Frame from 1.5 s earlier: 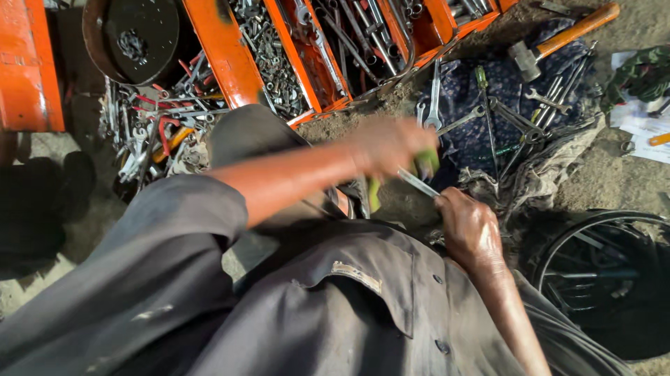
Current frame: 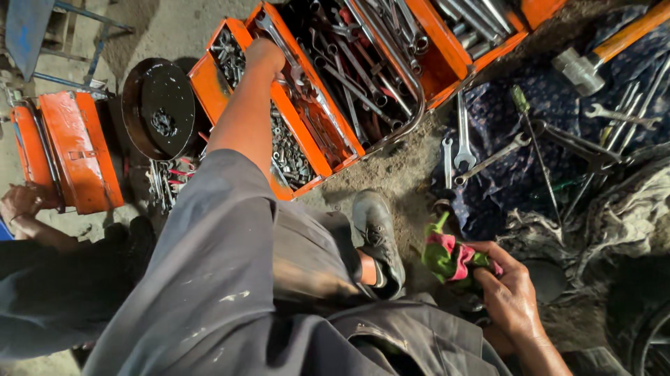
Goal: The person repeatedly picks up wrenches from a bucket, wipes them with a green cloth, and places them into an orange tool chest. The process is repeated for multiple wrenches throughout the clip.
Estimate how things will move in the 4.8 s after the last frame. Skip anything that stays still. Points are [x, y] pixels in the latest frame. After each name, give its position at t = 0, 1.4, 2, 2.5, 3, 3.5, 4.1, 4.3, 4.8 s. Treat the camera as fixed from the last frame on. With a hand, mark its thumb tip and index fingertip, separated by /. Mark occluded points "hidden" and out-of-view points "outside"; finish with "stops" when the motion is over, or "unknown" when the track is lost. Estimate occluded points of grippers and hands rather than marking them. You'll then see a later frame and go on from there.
green and pink cloth: [452, 256] [459, 237] [451, 226] [596, 311] [469, 182] [548, 278] [469, 177] [476, 243] [504, 269]
large silver open-end wrench: hidden hidden [643, 333] outside [544, 228] [522, 208] [511, 213] [507, 215] [458, 177]
left hand: [277, 42]/[273, 47] [445, 241]/[447, 224] [447, 223]/[435, 214] [600, 317]/[604, 299] [488, 149]/[496, 154] [525, 268]/[522, 260] [472, 145]/[459, 146] [512, 232]/[502, 227] [484, 207]/[493, 223]
right hand: [478, 272]/[466, 250] outside outside/[668, 358] outside [575, 319]/[564, 331] [495, 295]/[498, 284] [532, 278]/[521, 289] [522, 274]/[512, 284] [520, 281]/[518, 247]

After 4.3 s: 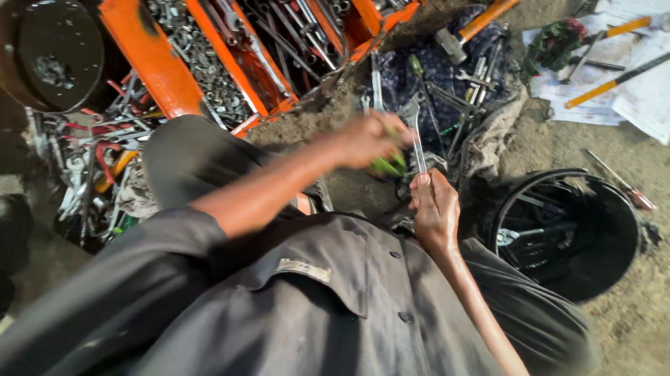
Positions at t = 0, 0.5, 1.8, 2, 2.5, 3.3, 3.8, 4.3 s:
green and pink cloth: [385, 157] [407, 176] [448, 164] [441, 156] [377, 153] [390, 165] [390, 149] [450, 142]
large silver open-end wrench: [419, 151] [378, 120] hidden hidden outside outside outside hidden
dark steel wrench: hidden hidden hidden hidden hidden [638, 253] [512, 191] [451, 201]
left hand: [414, 139]/[408, 143] [390, 114]/[399, 136] [353, 46]/[330, 62] [415, 162]/[419, 153] [386, 156]/[381, 136] [396, 171]/[395, 149] [397, 153]/[400, 136] [450, 170]/[460, 125]
right hand: [422, 177]/[415, 192] [421, 184]/[419, 154] [445, 178]/[458, 153] [456, 196]/[468, 154] [594, 255]/[587, 250] [640, 253]/[637, 252] [518, 203]/[489, 177] [486, 186]/[443, 179]

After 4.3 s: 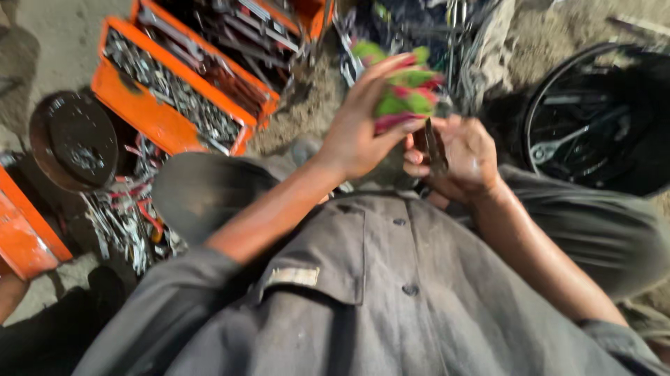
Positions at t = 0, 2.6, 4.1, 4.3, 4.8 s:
green and pink cloth: [402, 92] [340, 138] [352, 178] [355, 181] [367, 182]
left hand: [415, 119]/[404, 71] [353, 144]/[340, 119] [358, 190]/[346, 177] [361, 192]/[349, 178] [374, 193]/[363, 178]
right hand: [462, 117]/[418, 128] outside [490, 154]/[487, 127] [471, 165]/[469, 146] [496, 153]/[497, 133]

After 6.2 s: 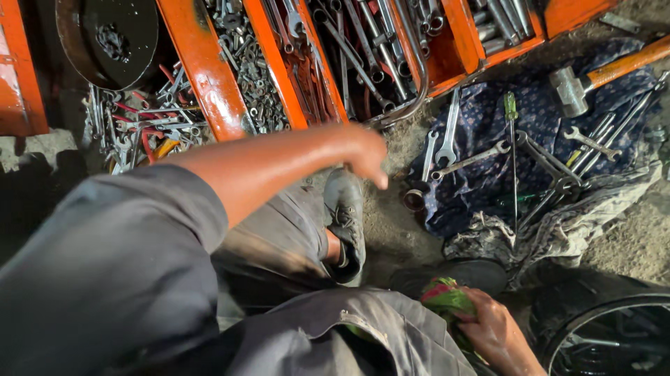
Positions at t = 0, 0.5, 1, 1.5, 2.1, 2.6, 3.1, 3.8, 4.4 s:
green and pink cloth: [448, 304] [458, 292] [466, 303] [461, 337] [466, 282] [437, 242] [440, 253] [436, 255] [437, 264]
small open-end wrench: hidden hidden hidden hidden [358, 26] [439, 139] [430, 176] [422, 178] [414, 173]
left hand: [384, 174]/[356, 160] [344, 2]/outside unknown
right hand: [459, 320]/[450, 291] [474, 316]/[469, 281] [483, 327]/[478, 293] [462, 346]/[470, 314] [476, 306]/[484, 280] [446, 245]/[435, 234] [443, 264]/[437, 225] [440, 264]/[434, 231] [443, 270]/[442, 240]

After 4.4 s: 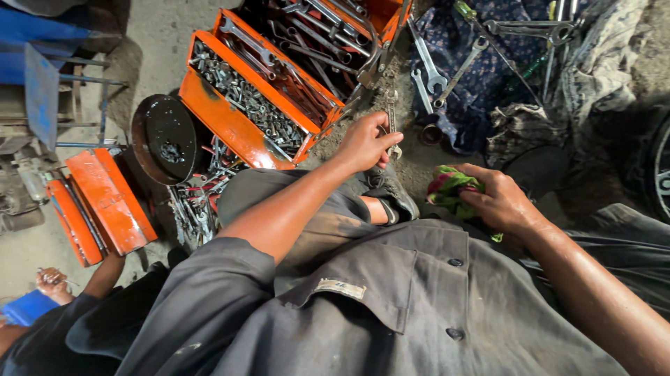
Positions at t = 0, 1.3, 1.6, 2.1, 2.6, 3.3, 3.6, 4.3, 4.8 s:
green and pink cloth: [454, 191] [518, 137] [491, 153] [465, 161] [478, 158] [472, 156] [482, 146] [467, 145] [473, 160]
small open-end wrench: [392, 125] [448, 148] [446, 147] [440, 149] [430, 131] [423, 143] [429, 145] [435, 151] [446, 146]
left hand: [401, 136]/[390, 138] [433, 159]/[441, 159] [430, 159]/[438, 157] [433, 156]/[421, 160] [425, 130]/[405, 158] [426, 146]/[413, 168] [425, 162]/[430, 166] [418, 177]/[439, 154] [428, 176]/[449, 151]
right hand: [462, 194]/[448, 168] [518, 133]/[527, 133] [495, 146]/[502, 140] [467, 142]/[462, 148] [489, 140]/[483, 147] [471, 154]/[472, 144] [483, 142]/[488, 130] [437, 175]/[444, 165] [439, 178]/[445, 167]

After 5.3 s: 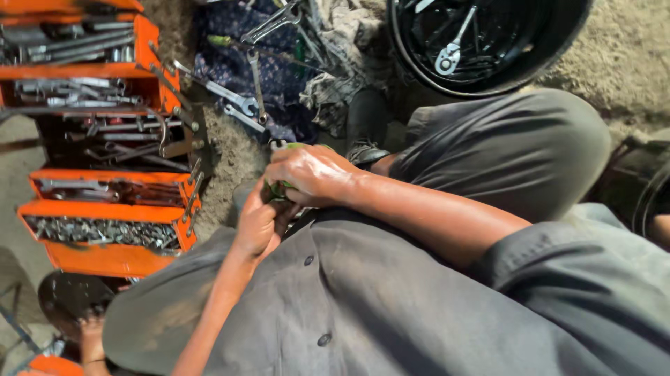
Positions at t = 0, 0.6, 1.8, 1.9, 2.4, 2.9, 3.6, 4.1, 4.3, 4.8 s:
green and pink cloth: [281, 175] [301, 148] [321, 143] [316, 141] [282, 190] [285, 183] [296, 155] [269, 172] [260, 175] [239, 214]
small open-end wrench: [275, 159] [271, 153] [266, 162] [260, 161] [264, 160] [274, 144] hidden hidden hidden hidden
left hand: [286, 200]/[285, 166] [287, 197]/[285, 162] [277, 191]/[264, 147] [271, 192]/[262, 147] [225, 176]/[273, 152] [276, 162]/[286, 154] [138, 201]/[146, 201] [186, 176]/[190, 180] [257, 173]/[267, 164] [247, 214]/[241, 203]
right hand: [286, 187]/[278, 177] [283, 181]/[277, 175] [315, 143]/[314, 133] [309, 142]/[311, 134] [276, 201]/[273, 187] [283, 185]/[275, 178] [303, 167]/[294, 155] [272, 183]/[271, 167] [273, 190]/[259, 173] [319, 204]/[313, 181]

